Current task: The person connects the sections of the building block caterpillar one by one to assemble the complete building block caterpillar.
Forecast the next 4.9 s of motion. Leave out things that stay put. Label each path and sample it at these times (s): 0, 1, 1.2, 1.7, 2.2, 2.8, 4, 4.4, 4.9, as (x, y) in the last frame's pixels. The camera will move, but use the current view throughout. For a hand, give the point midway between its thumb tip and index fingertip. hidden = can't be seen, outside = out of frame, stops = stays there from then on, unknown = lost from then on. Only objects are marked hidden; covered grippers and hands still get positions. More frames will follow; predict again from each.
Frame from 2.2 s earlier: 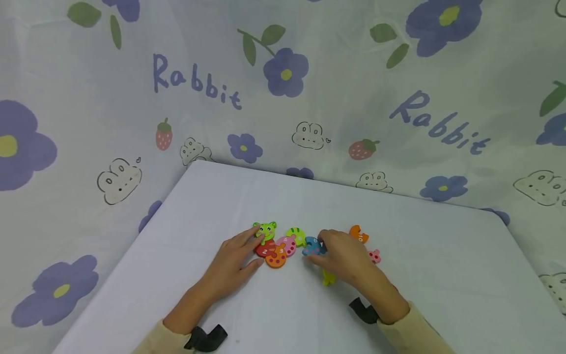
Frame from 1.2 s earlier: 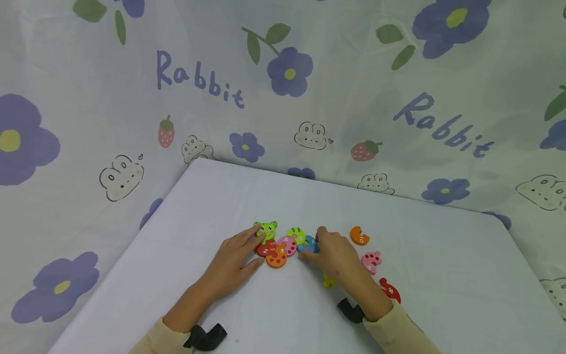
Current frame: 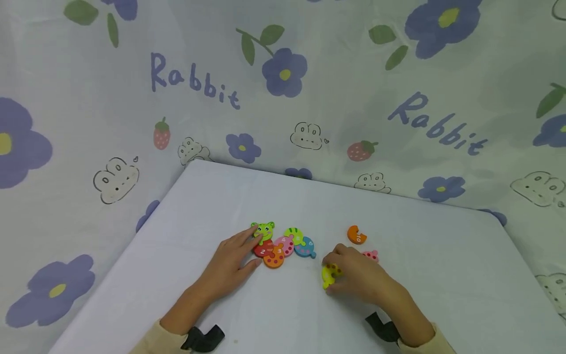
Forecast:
yellow caterpillar block: (330, 274) (345, 279) (346, 277) (345, 274) (345, 273) (340, 266) (318, 252) stops
right hand: (320, 285) (334, 276) (335, 286) (336, 282) (335, 281) (331, 272) (309, 256) stops

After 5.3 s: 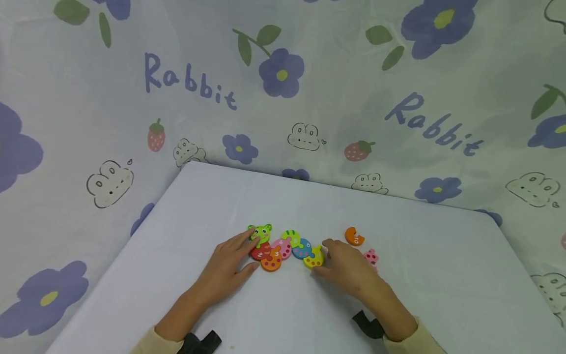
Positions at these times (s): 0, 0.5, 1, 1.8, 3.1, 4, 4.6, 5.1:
pink dotted caterpillar block: (371, 258) (370, 260) (370, 263) (363, 267) (348, 276) (339, 247) (324, 245) (322, 245)
right hand: (313, 262) (348, 254) (363, 270) (356, 276) (343, 284) (334, 255) (320, 250) (318, 249)

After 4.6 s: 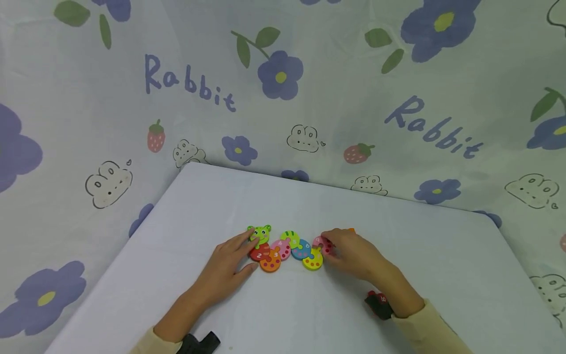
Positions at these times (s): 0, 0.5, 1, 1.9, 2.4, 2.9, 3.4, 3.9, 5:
blue caterpillar block: (301, 250) (301, 250) (301, 250) (301, 250) (301, 250) (301, 250) (301, 250) (301, 250) (294, 261)
yellow caterpillar block: (313, 260) (313, 260) (313, 260) (313, 260) (313, 260) (313, 260) (313, 260) (313, 260) (301, 276)
pink dotted caterpillar block: (323, 246) (321, 247) (321, 246) (320, 247) (320, 247) (320, 250) (320, 251) (321, 252) (314, 268)
right hand: (319, 251) (317, 250) (317, 251) (317, 252) (315, 251) (313, 254) (314, 254) (313, 256) (307, 273)

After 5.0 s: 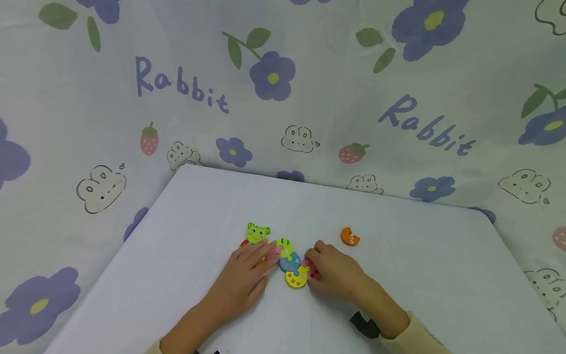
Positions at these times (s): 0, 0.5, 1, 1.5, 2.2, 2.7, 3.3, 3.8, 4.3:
pink dotted caterpillar block: (310, 268) (309, 268) (311, 262) (348, 269) (353, 271) stops
red striped caterpillar block: (373, 303) (373, 303) (373, 303) (373, 303) (375, 303) (369, 324) (368, 322) (356, 313) (348, 304)
left hand: (267, 271) (283, 294) stops
right hand: (304, 274) (302, 273) (306, 269) (340, 276) (362, 308) (356, 312) (356, 329) (342, 320) (340, 315)

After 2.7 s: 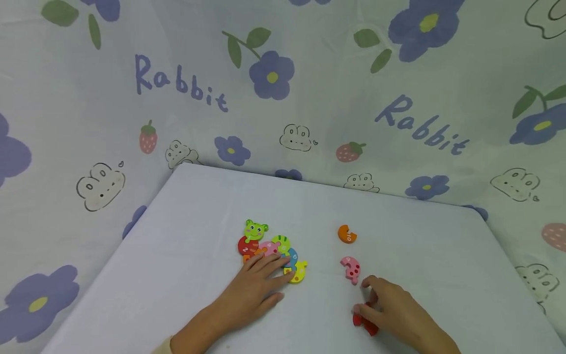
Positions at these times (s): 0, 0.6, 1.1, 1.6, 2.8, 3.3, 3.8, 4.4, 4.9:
red striped caterpillar block: (366, 317) (365, 315) (353, 306) (346, 298) (307, 261) stops
right hand: (354, 307) (353, 324) (340, 315) (338, 309) (299, 268) (299, 270) (308, 262) (338, 245) (339, 264)

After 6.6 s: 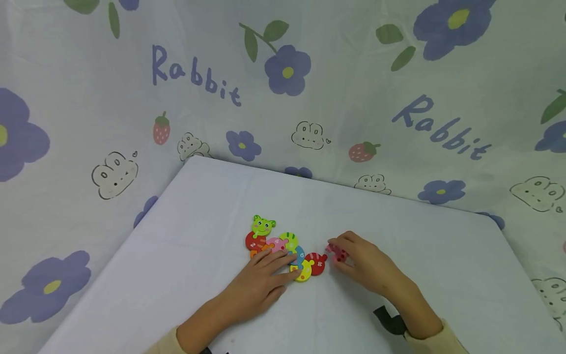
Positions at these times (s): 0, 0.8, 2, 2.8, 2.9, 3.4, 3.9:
orange caterpillar tail block: hidden hidden (364, 259) (362, 280) (362, 280) (341, 274) (335, 273)
right hand: (326, 260) (320, 266) (355, 266) (359, 286) (356, 287) (336, 287) (330, 281)

